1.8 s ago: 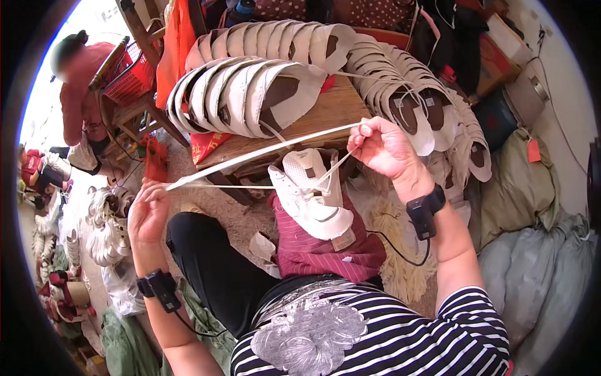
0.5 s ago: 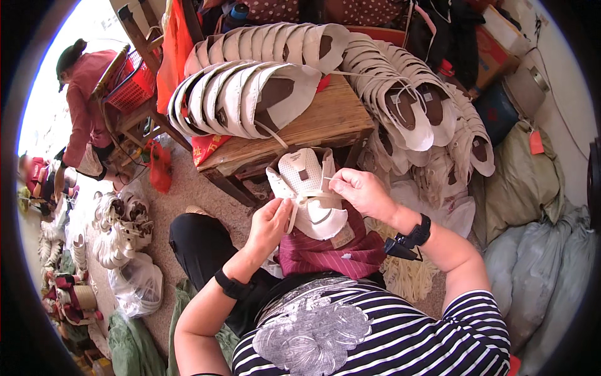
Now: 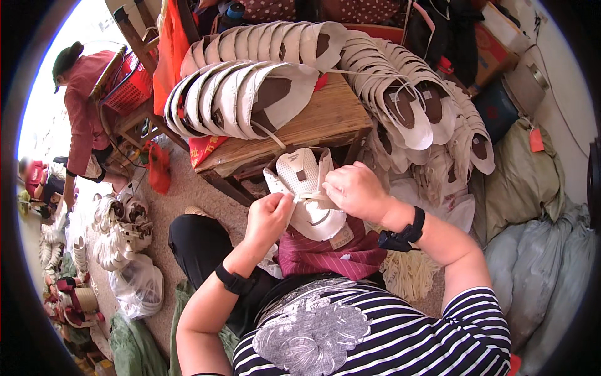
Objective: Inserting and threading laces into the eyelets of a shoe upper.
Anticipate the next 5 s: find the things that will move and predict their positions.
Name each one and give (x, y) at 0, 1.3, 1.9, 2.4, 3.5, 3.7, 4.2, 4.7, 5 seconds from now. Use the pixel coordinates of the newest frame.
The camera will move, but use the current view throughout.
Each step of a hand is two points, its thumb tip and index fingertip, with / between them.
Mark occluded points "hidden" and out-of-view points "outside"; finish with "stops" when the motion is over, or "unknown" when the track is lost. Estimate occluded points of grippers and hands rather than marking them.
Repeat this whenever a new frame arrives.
white shoelace: (308, 196) (319, 195) (291, 199) (307, 185) (310, 190) (300, 190) (310, 190) (291, 186) (289, 191)
left hand: (287, 194)/(291, 209) (308, 177)/(310, 192) (254, 146)/(271, 152) (137, 173)/(141, 170) (274, 187)/(268, 175) (291, 190)/(290, 181) (283, 196)/(281, 179) (211, 186)/(209, 183) (220, 201)/(219, 199)
right hand: (326, 187)/(333, 188) (319, 183)/(321, 180) (291, 162)/(290, 161) (406, 76)/(396, 75) (358, 133)/(360, 127) (312, 201)/(318, 193) (342, 189)/(344, 186) (321, 178)/(323, 171) (317, 183)/(319, 179)

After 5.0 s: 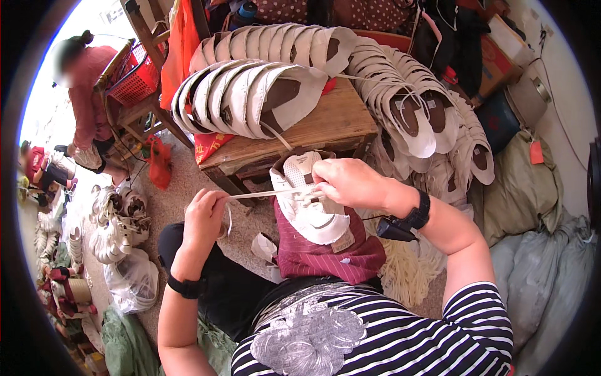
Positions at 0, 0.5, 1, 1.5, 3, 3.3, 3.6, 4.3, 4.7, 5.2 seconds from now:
white shoelace: (293, 192) (302, 192) (306, 192) (307, 192) (311, 193) (310, 193) (305, 191) (296, 195) (292, 198) (288, 202)
left hand: (222, 199)/(221, 196) (196, 217)/(196, 214) (159, 230)/(155, 225) (255, 194)/(257, 190) (283, 194)/(278, 186) (294, 189)/(288, 192) (285, 154)/(294, 167) (263, 189)/(267, 184) (262, 197)/(267, 191) (275, 200)/(277, 195)
right hand: (321, 185)/(323, 181) (369, 176)/(366, 173) (447, 170)/(443, 165) (348, 177)/(345, 173) (335, 182)/(335, 173) (319, 181)/(322, 180) (308, 159)/(308, 160) (314, 175)/(313, 169) (317, 173)/(310, 160) (297, 183)/(291, 173)

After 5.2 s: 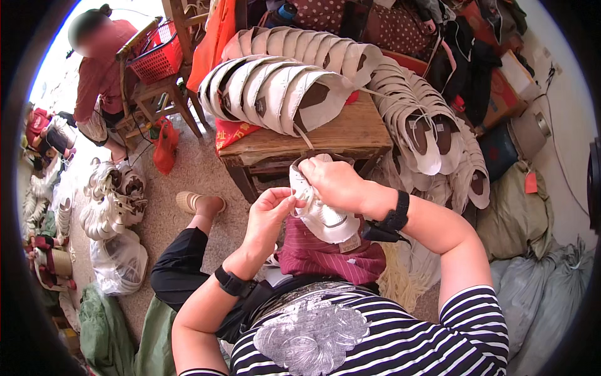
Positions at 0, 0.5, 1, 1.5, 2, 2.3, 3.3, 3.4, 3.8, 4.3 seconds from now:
white shoelace: (304, 200) (312, 197) (340, 184) (329, 196) (326, 196) (327, 196) (327, 189) stops
left hand: (292, 196)/(294, 192) (289, 199)/(289, 197) (308, 186)/(305, 186) (307, 184)/(304, 184) (308, 182)/(307, 179) (313, 183)/(314, 178) (297, 195)/(301, 196) (303, 200)/(306, 206) (294, 190)/(302, 192) (293, 191)/(304, 185)
right hand: (314, 183)/(309, 173) (316, 184)/(315, 179) (272, 103)/(269, 100) (340, 184)/(339, 179) (335, 186)/(338, 178) (331, 184)/(336, 178) (445, 141)/(447, 138) (445, 141)/(447, 138) (453, 141)/(455, 139) (464, 139)/(468, 137)

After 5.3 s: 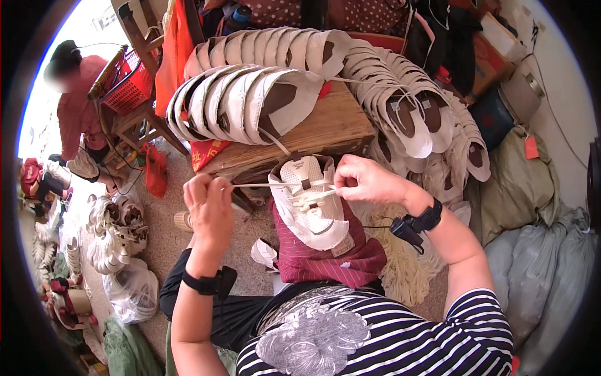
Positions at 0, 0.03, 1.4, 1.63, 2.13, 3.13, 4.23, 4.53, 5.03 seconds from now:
left hand: (230, 187)/(228, 182) (221, 189)/(219, 185) (181, 212)/(191, 214) (174, 199)/(185, 192) (170, 219)/(172, 205) (228, 202)/(226, 193) (281, 194)/(275, 189) (282, 193)/(281, 183) (290, 174)/(286, 178)
right hand: (341, 193)/(343, 189) (340, 191)/(341, 186) (350, 187)/(347, 187) (333, 214)/(324, 214) (332, 170)/(344, 176) (381, 181)/(376, 173) (329, 179)/(325, 174) (333, 179)/(328, 169) (314, 170)/(315, 174)

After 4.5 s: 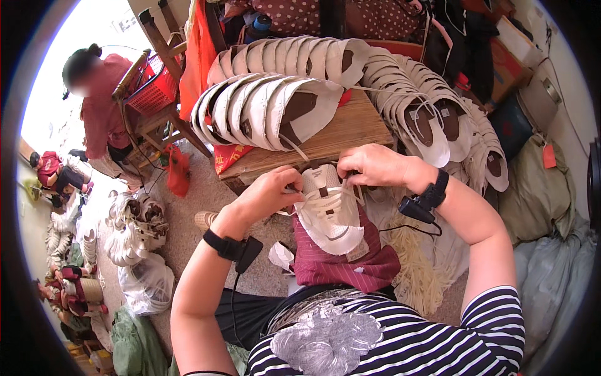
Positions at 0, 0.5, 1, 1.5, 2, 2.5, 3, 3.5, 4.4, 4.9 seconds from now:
white shoelace: (324, 199) (328, 197) (326, 200) (323, 193) (304, 205) (321, 193) stops
left hand: (300, 197)/(300, 188) (309, 179)/(305, 184) (308, 170)/(317, 168) (293, 162)/(312, 168) (288, 153)/(309, 160) (246, 179)/(260, 189) (288, 200)/(288, 205) (291, 197)/(294, 207) (293, 193)/(292, 185) (300, 188)/(297, 190)
right hand: (351, 185)/(346, 176) (332, 176)/(333, 180) (306, 156)/(303, 160) (320, 145)/(315, 144) (298, 183)/(292, 182) (364, 155)/(357, 164) (354, 178)/(358, 184) (357, 180)/(359, 186) (344, 184)/(349, 181) (342, 183)/(345, 176)

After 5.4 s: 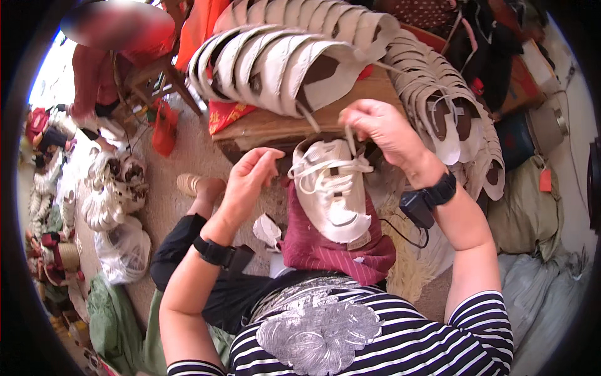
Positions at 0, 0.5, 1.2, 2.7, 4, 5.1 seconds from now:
white shoe upper: (331, 191) (331, 191) (332, 172) hidden hidden hidden
white shoe upper: (268, 230) (267, 230) (253, 218) (350, 187) (339, 185) (358, 198)
white shoelace: hidden hidden hidden hidden (394, 220) (356, 179)
left hand: (275, 161)/(283, 163) (277, 237)/(282, 231) (289, 262)/(301, 247) (329, 151)/(326, 129) (315, 156)/(303, 127) (349, 183)/(348, 178)
right hand: (346, 118)/(341, 122) (360, 139)/(358, 142) (241, 218)/(249, 229) (374, 145)/(357, 141) (399, 200)/(394, 200) (363, 182)/(355, 182)

